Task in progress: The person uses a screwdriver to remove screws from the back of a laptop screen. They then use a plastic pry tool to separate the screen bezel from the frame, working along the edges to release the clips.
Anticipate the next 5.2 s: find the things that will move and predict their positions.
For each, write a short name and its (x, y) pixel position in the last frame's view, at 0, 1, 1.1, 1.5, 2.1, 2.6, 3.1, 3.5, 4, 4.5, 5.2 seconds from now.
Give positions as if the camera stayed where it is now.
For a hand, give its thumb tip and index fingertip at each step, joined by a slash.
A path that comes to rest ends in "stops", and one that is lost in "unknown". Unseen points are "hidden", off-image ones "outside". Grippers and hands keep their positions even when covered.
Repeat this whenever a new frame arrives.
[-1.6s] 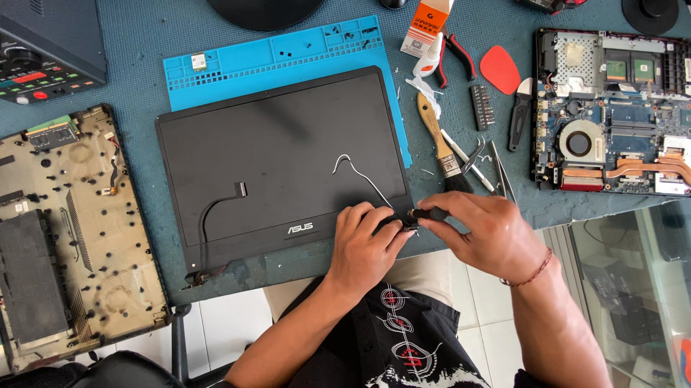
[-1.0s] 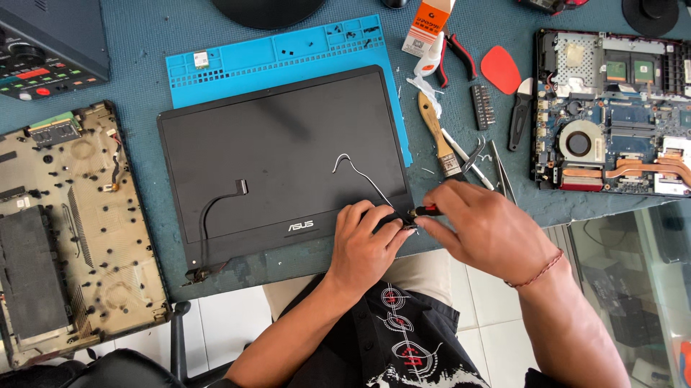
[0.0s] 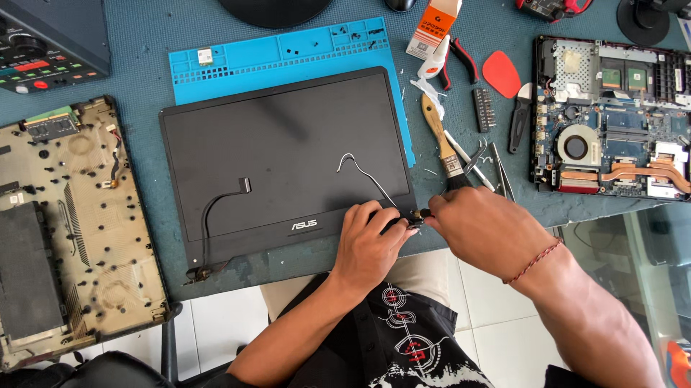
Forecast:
left hand: (407, 216)/(402, 207) (410, 221)/(401, 207) (411, 220)/(401, 206) (410, 220)/(402, 210) (394, 221)/(393, 214) (410, 224)/(407, 218) (408, 229)/(407, 227) (407, 221)/(407, 219) (407, 223)/(406, 224) (408, 231)/(408, 232) (405, 222)/(406, 225)
right hand: (435, 216)/(448, 221) (435, 211)/(439, 214) (437, 217)/(436, 214) (430, 216)/(435, 216) (431, 214)/(439, 208) (429, 215)/(438, 220) (427, 217)/(428, 215) (430, 217)/(425, 214) (429, 217)/(426, 212) stops

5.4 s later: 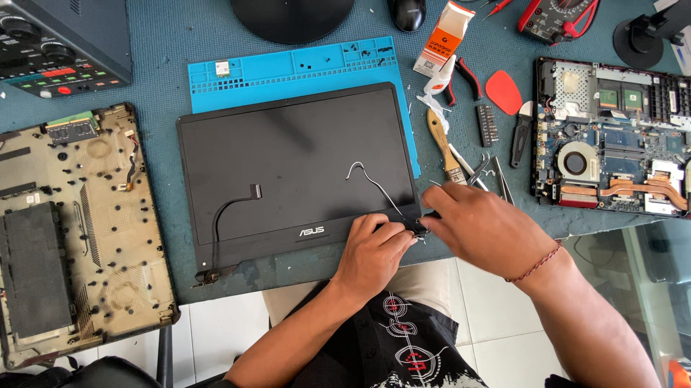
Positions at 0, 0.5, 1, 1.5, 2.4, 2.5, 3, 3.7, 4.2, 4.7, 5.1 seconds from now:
red and black screwdriver: (430, 217) (427, 218) (429, 218) (444, 213) (444, 222) (443, 221) (452, 224) (458, 213) (440, 190) (401, 200) (389, 198)
left hand: (413, 233)/(412, 234) (411, 234)/(409, 236) (409, 224)/(407, 232) (413, 234)/(410, 237) (412, 235)/(412, 236) (412, 233)/(410, 234) (435, 242)/(423, 230) (435, 226)/(428, 231) (383, 203)/(373, 180) (352, 209)/(353, 195) (337, 206)/(334, 197)
right hand: (432, 221)/(436, 212) (436, 219)/(436, 214) (435, 223)/(433, 217) (437, 216)/(434, 194) (439, 218)/(446, 220) (440, 219)/(444, 221) (451, 232)/(455, 222) (457, 219)/(462, 213) (441, 190)/(444, 188) (405, 191)/(405, 212) (394, 190)/(391, 197)

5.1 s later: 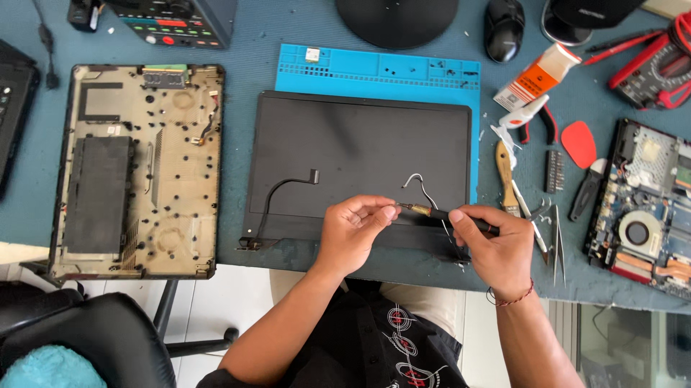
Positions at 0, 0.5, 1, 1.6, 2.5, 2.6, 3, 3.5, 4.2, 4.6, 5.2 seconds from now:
red and black screwdriver: (447, 217) (419, 216) (388, 228) (283, 207) (238, 225) (238, 225) hidden hidden hidden hidden hidden
left hand: (395, 211)/(394, 202) (390, 214)/(391, 212) (357, 226)/(359, 224) (255, 243)/(233, 225) (271, 247)/(240, 245) stops
right hand: (454, 211)/(450, 216) (427, 214)/(424, 213) (398, 222)/(395, 223) (288, 207)/(286, 192) (233, 227)/(235, 221) (232, 227)/(235, 221) (229, 243)/(239, 236) (241, 239)/(246, 228) (252, 234)/(255, 233) (257, 225)/(265, 226) (259, 223)/(265, 226)

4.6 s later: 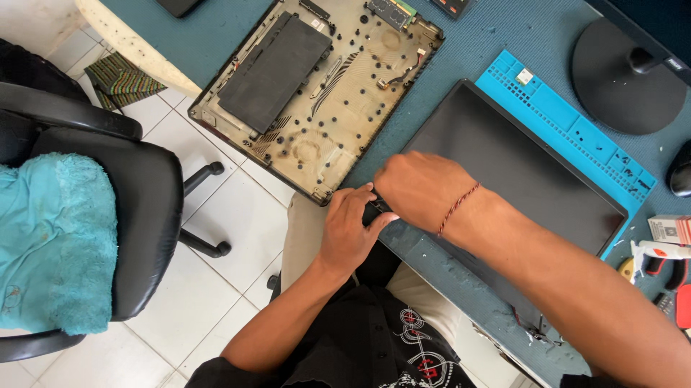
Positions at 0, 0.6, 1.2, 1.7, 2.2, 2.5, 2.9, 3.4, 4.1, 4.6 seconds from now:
right hand: (401, 191)/(408, 197) (402, 190)/(410, 197) (403, 188)/(404, 191) (403, 177)/(410, 181) (393, 194)/(384, 189) (395, 194)/(388, 190) (383, 189)/(390, 181) (379, 189)/(384, 180) (386, 195)/(382, 181) (378, 186)/(387, 171)

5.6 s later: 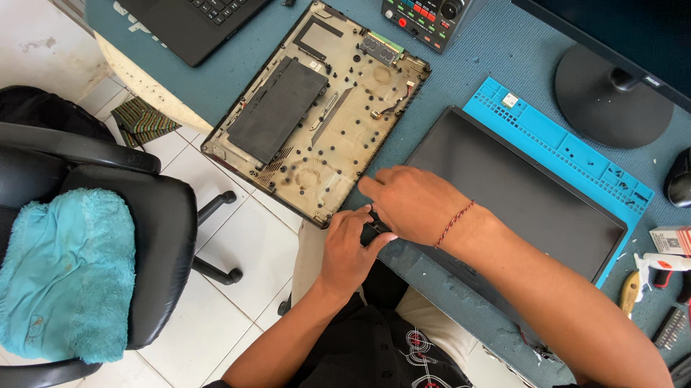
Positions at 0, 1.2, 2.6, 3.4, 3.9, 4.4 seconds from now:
red and black screwdriver: hidden (527, 292) (546, 350) (591, 325) (596, 300) (621, 286)
left hand: (393, 234)/(371, 221) (483, 277)/(483, 274) (538, 335)/(541, 334) (522, 338)/(536, 317) (507, 318)/(524, 306) (516, 321)/(525, 310)
right hand: (379, 205)/(377, 196) (538, 289)/(540, 293) (546, 351)/(550, 361) (583, 330)/(596, 330) (589, 310)/(601, 310) (615, 297)/(628, 293)

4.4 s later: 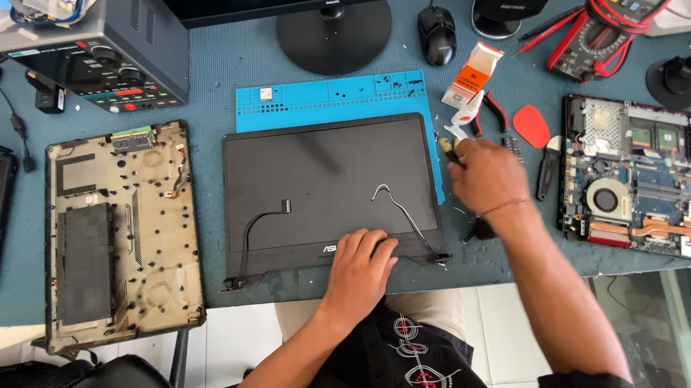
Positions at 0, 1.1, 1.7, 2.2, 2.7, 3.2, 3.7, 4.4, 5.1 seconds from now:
red and black screwdriver: (453, 156) (470, 149) (486, 153) stops
black-handled pry tool with flat blade: (547, 168) (547, 168) (547, 168) (547, 168) (547, 168) (555, 158) (526, 186) (476, 261) (464, 221)
left hand: (394, 257)/(393, 243) (454, 260)/(459, 256) (447, 264)/(448, 252) (437, 258)/(433, 263) (441, 267)/(439, 255) (451, 268)/(450, 255) (461, 266)/(459, 254) (444, 266)/(447, 252) (417, 258)/(419, 242)
right hand: (454, 169)/(461, 157) (473, 156)/(474, 144) (498, 208)/(504, 206) (454, 251)/(459, 254) (497, 204)/(502, 206) (535, 175)/(553, 184) (515, 203)/(527, 187) (470, 277)/(462, 261) (446, 229)/(446, 228)

